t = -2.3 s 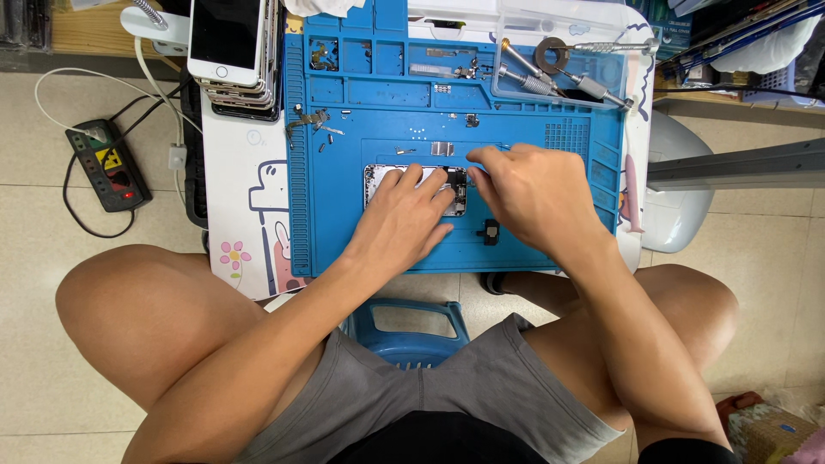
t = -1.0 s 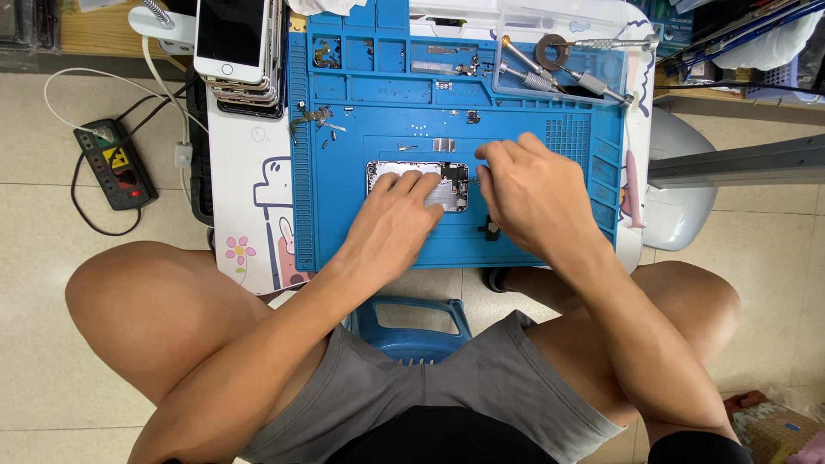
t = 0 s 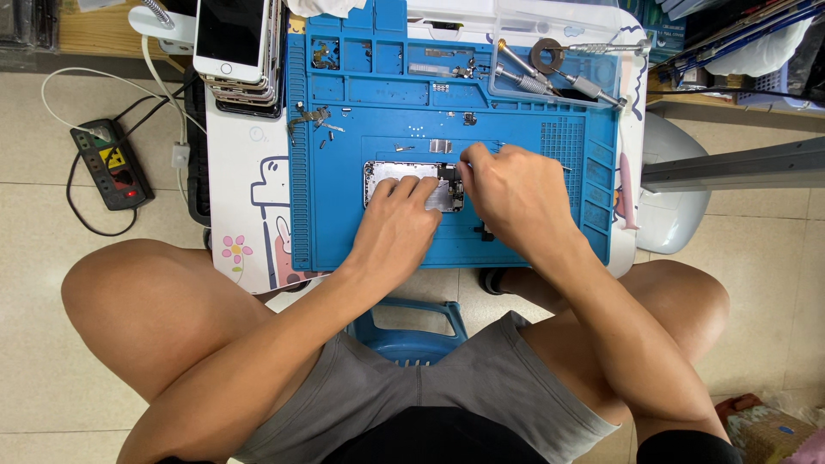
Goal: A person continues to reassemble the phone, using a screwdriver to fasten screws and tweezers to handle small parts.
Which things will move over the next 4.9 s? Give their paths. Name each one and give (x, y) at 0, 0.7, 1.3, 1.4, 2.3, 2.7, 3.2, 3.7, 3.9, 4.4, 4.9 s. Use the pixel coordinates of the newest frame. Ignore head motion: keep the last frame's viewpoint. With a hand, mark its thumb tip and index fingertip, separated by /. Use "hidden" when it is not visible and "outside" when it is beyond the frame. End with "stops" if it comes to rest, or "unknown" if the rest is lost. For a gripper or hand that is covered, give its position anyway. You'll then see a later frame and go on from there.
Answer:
blue precision screwdriver: hidden (505, 171) (552, 146) (556, 147) (526, 175) (525, 173) (525, 172) (526, 171) (531, 168) (529, 168) (500, 185)
left hand: (425, 221)/(429, 225) (422, 215)/(428, 213) (437, 166)/(451, 169) (441, 166)/(454, 169) (440, 171)/(452, 172) (442, 171)/(452, 172) (444, 173)/(456, 174) (445, 172)/(456, 173) (424, 161)/(450, 159) (456, 224)/(446, 201) (455, 230)/(445, 199)
right hand: (473, 163)/(477, 162) (487, 164)/(493, 149) (526, 144)/(529, 136) (537, 141)/(530, 142) (501, 170)/(502, 163) (500, 168)/(500, 163) (501, 167)/(500, 161) (503, 168)/(504, 164) (510, 164)/(509, 163) (510, 162)/(510, 166) (485, 183)/(485, 187)

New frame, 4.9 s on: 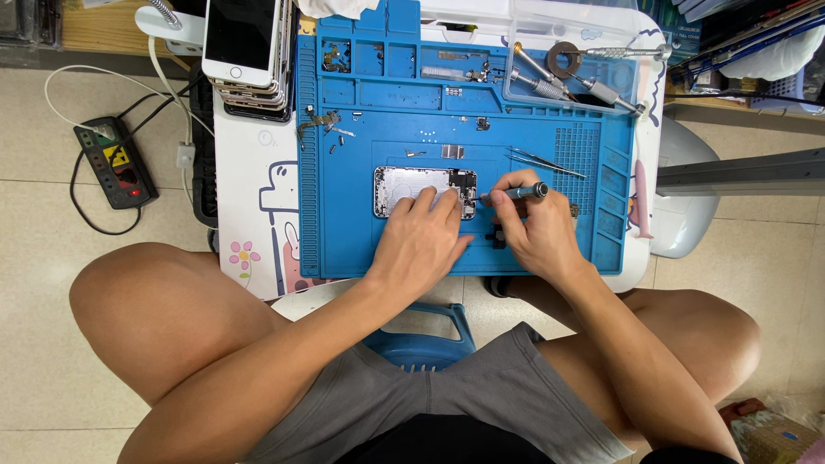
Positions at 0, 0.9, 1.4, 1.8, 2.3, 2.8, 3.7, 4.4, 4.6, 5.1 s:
blue precision screwdriver: (513, 193) (505, 196) (502, 201) (502, 197) (485, 197) (478, 194) hidden hidden hidden hidden
right hand: (498, 191)/(497, 194) (487, 195)/(491, 195) (483, 199)/(486, 196) (479, 191)/(485, 193) (485, 186)/(481, 181) (483, 180)/(476, 179) (481, 190)/(478, 177) (489, 187)/(485, 174) (489, 187)/(486, 182) (489, 188)/(489, 185)

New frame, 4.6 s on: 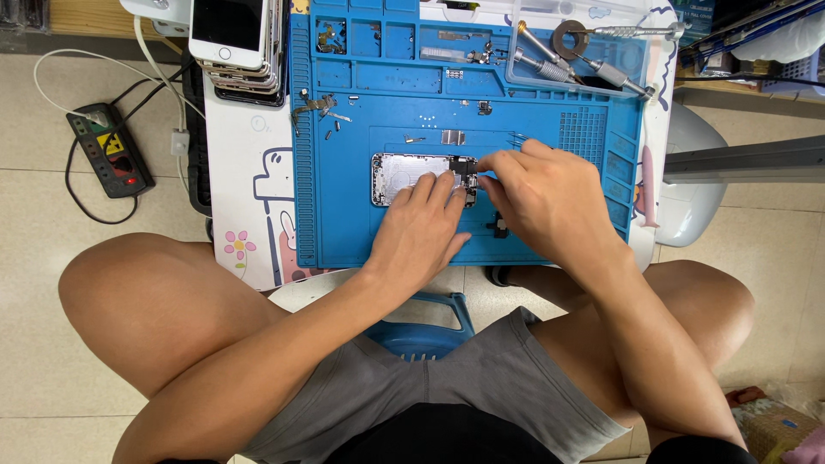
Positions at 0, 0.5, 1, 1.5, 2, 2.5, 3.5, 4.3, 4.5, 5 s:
blue precision screwdriver: hidden hidden hidden hidden hidden hidden hidden (490, 186) (506, 183) (581, 114)
right hand: (491, 174)/(487, 168) (491, 175)/(491, 171) (491, 175)/(492, 171) (483, 177)/(489, 177) (488, 169)/(492, 160) (492, 174)/(494, 176) (494, 163)/(496, 154) (500, 164)/(497, 160) (502, 164)/(497, 154) (578, 112)/(575, 100)

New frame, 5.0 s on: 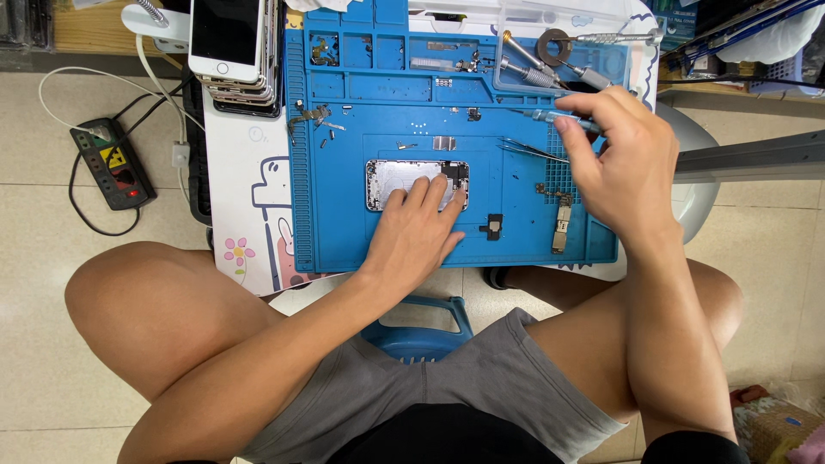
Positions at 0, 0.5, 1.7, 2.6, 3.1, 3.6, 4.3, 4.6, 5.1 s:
blue precision screwdriver: (565, 120) (618, 73) (611, 70) stops
small black phone speaker module: (494, 227) (494, 227) (494, 227) (494, 227) (495, 228) (496, 237) (490, 196) (474, 173) (465, 171)
left hand: (461, 235)/(459, 187) (469, 233)/(457, 177) (469, 222)/(458, 167) (463, 234)/(456, 179) (436, 213)/(438, 181) (442, 208)/(438, 187) (474, 199)/(482, 197) (464, 178)/(468, 177) (456, 186)/(454, 183)
right hand: (563, 117)/(559, 107) (628, 80)/(625, 62) (621, 70)/(628, 40) (502, 236)/(506, 214) (501, 236)/(503, 218) (505, 241)/(506, 234) (497, 190)/(493, 179) (488, 192)/(490, 176) (479, 178)/(477, 178)

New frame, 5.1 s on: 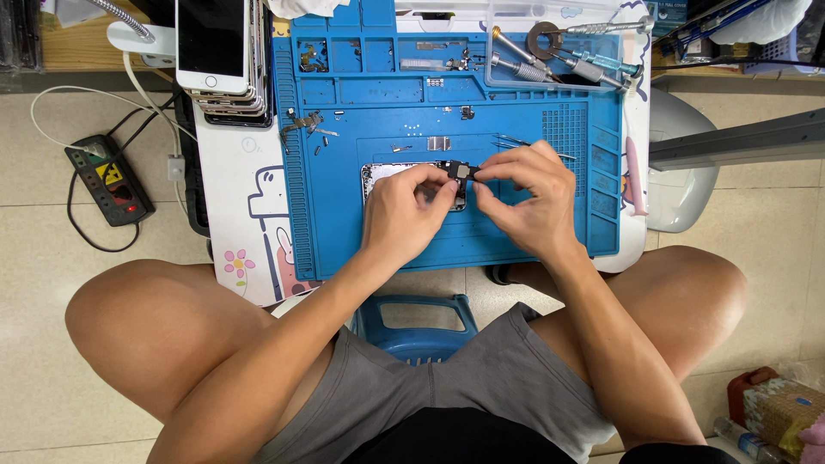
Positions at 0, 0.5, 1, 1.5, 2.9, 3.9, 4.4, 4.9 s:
left hand: (452, 187)/(450, 184) (429, 198)/(431, 177) (433, 198)/(433, 176) (438, 198)/(435, 174) (435, 192)/(439, 174) (437, 198)/(440, 171) (444, 176)/(443, 181) (444, 171)/(445, 178)
right hand: (475, 178)/(472, 178) (468, 176)/(467, 177) (465, 173)/(464, 175) (463, 173)/(461, 174) (460, 182)/(460, 179) (464, 169)/(457, 163) stops

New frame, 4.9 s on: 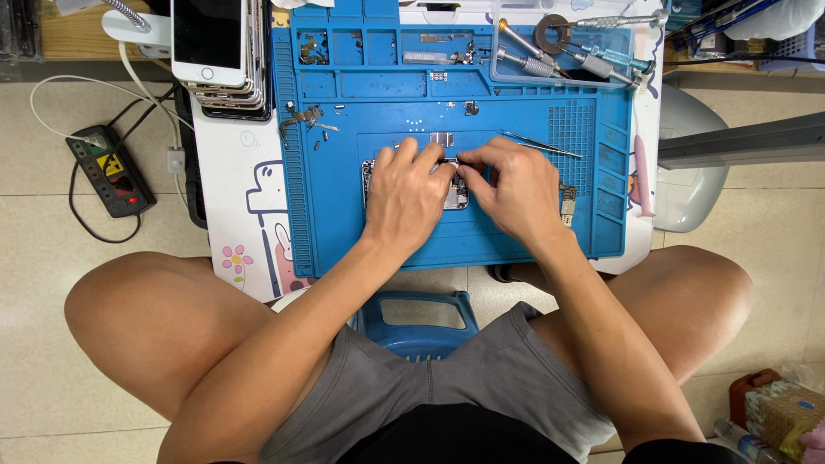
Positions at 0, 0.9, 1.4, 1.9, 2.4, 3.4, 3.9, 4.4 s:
blue precision screwdriver: (614, 57) (614, 57) (614, 57) (659, 34) (534, 162) (513, 165) (566, 137) (578, 169)
left hand: (447, 167)/(448, 174) (432, 169)/(447, 170) (447, 175)/(452, 168) (479, 206)/(473, 206) (479, 214)/(469, 226) (489, 228)/(473, 225) (463, 176)/(473, 177) (469, 181)/(484, 194)
right hand: (467, 166)/(464, 160) (580, 99)/(576, 99) (650, 61)/(649, 55) (703, 36)/(709, 26) (542, 152)/(543, 145) (493, 166)/(495, 162) (558, 129)/(539, 136) (549, 167)/(542, 163)

